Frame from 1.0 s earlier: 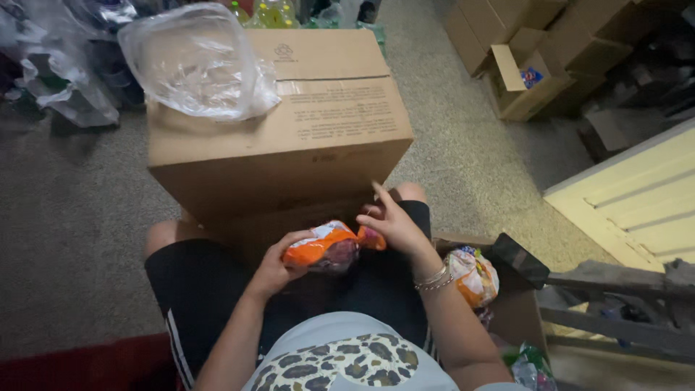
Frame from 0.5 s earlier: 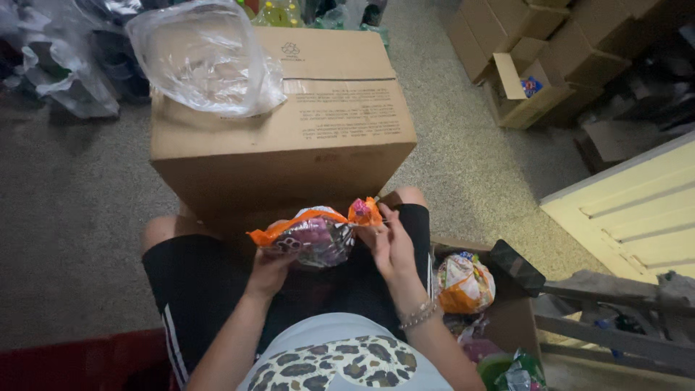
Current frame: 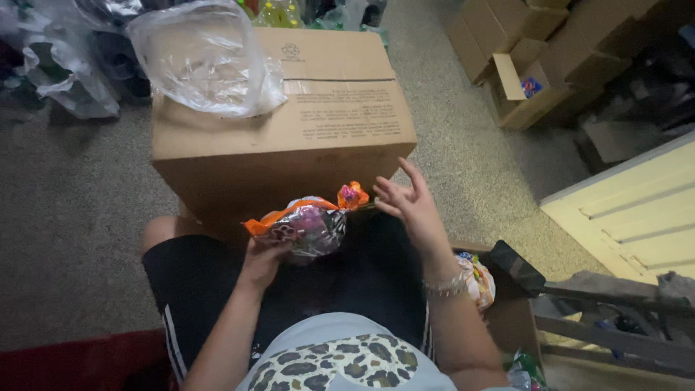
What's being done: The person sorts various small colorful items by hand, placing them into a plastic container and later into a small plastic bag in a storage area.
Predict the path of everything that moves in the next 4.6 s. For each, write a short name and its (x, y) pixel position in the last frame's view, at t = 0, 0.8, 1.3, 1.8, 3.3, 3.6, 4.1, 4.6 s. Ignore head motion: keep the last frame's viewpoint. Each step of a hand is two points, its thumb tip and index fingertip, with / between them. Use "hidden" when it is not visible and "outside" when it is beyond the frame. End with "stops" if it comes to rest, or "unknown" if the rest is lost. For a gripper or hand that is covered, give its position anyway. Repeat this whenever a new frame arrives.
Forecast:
orange and clear candy bag: (308, 227) (331, 246) (310, 238) (311, 239) (389, 275) (395, 270) (407, 276) (412, 280)
thin rubber band: (363, 206) (376, 215) (355, 229) hidden (421, 256) (433, 259) (433, 234) (436, 294)
left hand: (301, 248)/(284, 214) (315, 269)/(310, 235) (295, 258)/(283, 226) (287, 249)/(275, 226) (407, 242)/(409, 242) (382, 234)/(386, 224) (400, 287)/(414, 257) (404, 283)/(416, 271)
right hand: (383, 190)/(398, 159) (395, 215)/(394, 204) (391, 213)/(388, 164) (374, 213)/(374, 199) (435, 247)/(422, 247) (450, 239)/(438, 237) (439, 224)/(437, 199) (438, 312)/(408, 343)

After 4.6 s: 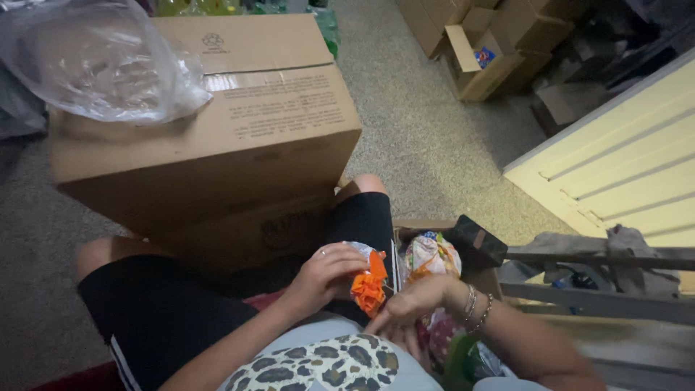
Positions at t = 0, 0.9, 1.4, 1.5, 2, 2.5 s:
orange and clear candy bag: (363, 278) (360, 264) (358, 267) (359, 272) (393, 305) (336, 286)
thin rubber band: (388, 290) (399, 249) (379, 248) (403, 252) hidden hidden
left hand: (356, 282)/(366, 269) (352, 273)/(358, 254) (349, 248)/(356, 257) (347, 253)/(357, 255) (404, 293)/(405, 285) (333, 257)/(334, 263)
right hand: (389, 310)/(365, 342) (397, 148)/(364, 144) (397, 181)/(354, 184) (429, 171)/(378, 172) (289, 221)/(284, 217) (365, 281)/(357, 272)

